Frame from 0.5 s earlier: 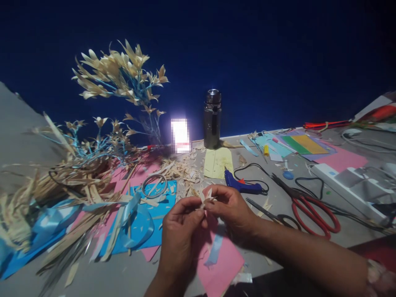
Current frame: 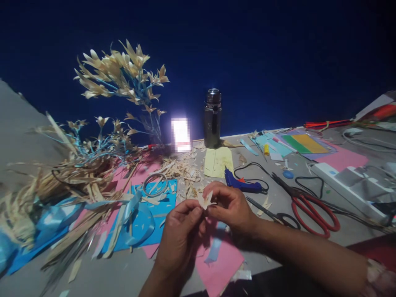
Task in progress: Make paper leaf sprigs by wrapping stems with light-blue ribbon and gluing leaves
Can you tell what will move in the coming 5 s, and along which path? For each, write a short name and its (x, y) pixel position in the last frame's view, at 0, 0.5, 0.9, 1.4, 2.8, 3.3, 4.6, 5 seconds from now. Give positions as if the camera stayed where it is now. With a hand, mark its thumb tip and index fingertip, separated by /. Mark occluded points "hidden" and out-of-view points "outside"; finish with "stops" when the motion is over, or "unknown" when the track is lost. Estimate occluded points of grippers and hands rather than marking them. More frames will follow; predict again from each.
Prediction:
small cream husk flower on a thin stem: (205, 200) (195, 213) (198, 215) (182, 203) (193, 217) (190, 219) (200, 210) (201, 201)
left hand: (205, 207)/(202, 211) (195, 213)/(193, 219) (192, 207)/(194, 227) (188, 205)/(184, 224) (188, 203)/(194, 230) (194, 207)/(188, 213) (206, 216)/(201, 221) (206, 206)/(198, 213)
right hand: (202, 212)/(207, 207) (203, 216)/(200, 211) (202, 217)/(201, 216) (203, 210)/(200, 210) (202, 215)/(201, 216) (203, 206)/(204, 210) (205, 211)/(206, 213) (208, 191)/(210, 201)

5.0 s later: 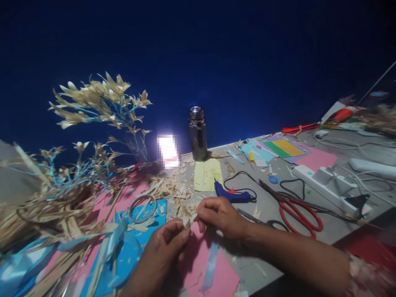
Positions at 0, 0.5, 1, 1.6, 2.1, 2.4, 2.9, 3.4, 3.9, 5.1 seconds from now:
small cream husk flower on a thin stem: (187, 226) (183, 213) (176, 209) (178, 204) (177, 220) (177, 220) (177, 220) (177, 220) hidden hidden
left hand: (194, 229)/(188, 237) (188, 220)/(185, 220) (181, 214)/(175, 220) (180, 210)/(175, 221) (173, 212)/(172, 213) (176, 206)/(171, 205) (167, 203)/(164, 203) (155, 198)/(153, 200) (170, 206)/(169, 210) (175, 210)/(172, 213)
right hand: (196, 212)/(199, 221) (206, 160)/(205, 162) (202, 174)/(204, 177) (196, 161)/(198, 166) (191, 205)/(195, 209) (185, 229)/(191, 233) (189, 226)/(193, 232) (190, 237)/(191, 239) (189, 227)/(191, 236) (189, 231)/(190, 239)

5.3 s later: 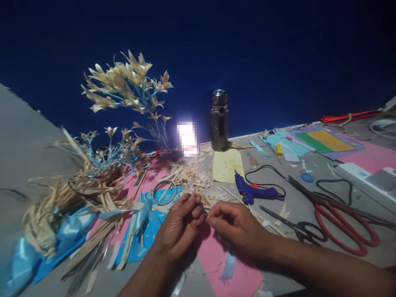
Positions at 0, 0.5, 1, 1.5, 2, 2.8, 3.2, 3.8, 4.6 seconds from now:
left hand: (199, 199)/(195, 200) (202, 200)/(198, 201) (198, 196)/(196, 199) (198, 196)/(196, 198) (200, 197)/(198, 200) (200, 199)/(194, 202) (199, 200)/(195, 202) (201, 199)/(196, 206) (204, 199)/(198, 214)

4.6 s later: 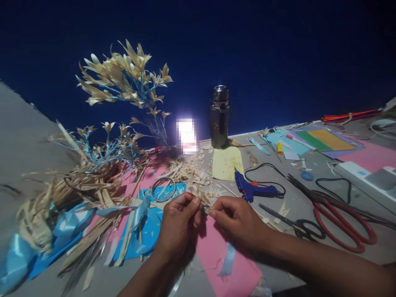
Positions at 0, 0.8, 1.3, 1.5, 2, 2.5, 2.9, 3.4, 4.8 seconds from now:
small cream husk flower on a thin stem: (203, 200) (203, 200) (207, 202) (207, 200) (204, 203) (204, 214) (199, 200) (203, 213) (189, 191)
left hand: (204, 196)/(197, 211) (210, 200)/(202, 212) (212, 204)/(209, 216) (213, 203)/(209, 220) (215, 211)/(212, 211) (214, 214)/(212, 224) (207, 210)/(204, 213) (212, 207)/(205, 193) (208, 189)/(204, 197)
right hand: (214, 215)/(218, 225) (215, 213)/(218, 220) (211, 211)/(217, 220) (211, 207)/(217, 217) (216, 208)/(216, 215) (217, 216)/(215, 224) (214, 217)/(213, 225) (217, 205)/(216, 213) (217, 197)/(216, 204)

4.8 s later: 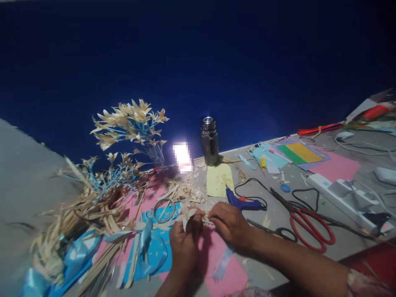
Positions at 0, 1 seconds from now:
small cream husk flower on a thin stem: (188, 214) (202, 212)
left hand: (203, 214)/(201, 219) (195, 212)/(188, 232)

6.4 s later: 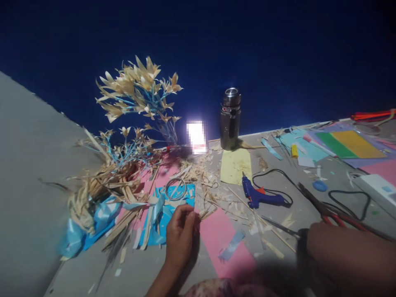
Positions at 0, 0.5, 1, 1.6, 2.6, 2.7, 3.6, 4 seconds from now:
short light-blue ribbon strip: (232, 246) (232, 246) (232, 246) (224, 225) (211, 222) (210, 218) (213, 217) (211, 224)
left hand: (194, 211)/(195, 213) (198, 214)/(201, 213) (224, 241)/(222, 249) (199, 220)/(199, 232) (206, 215)/(200, 227) (203, 213)/(199, 226) (207, 227)/(205, 247) (210, 227)/(209, 237)

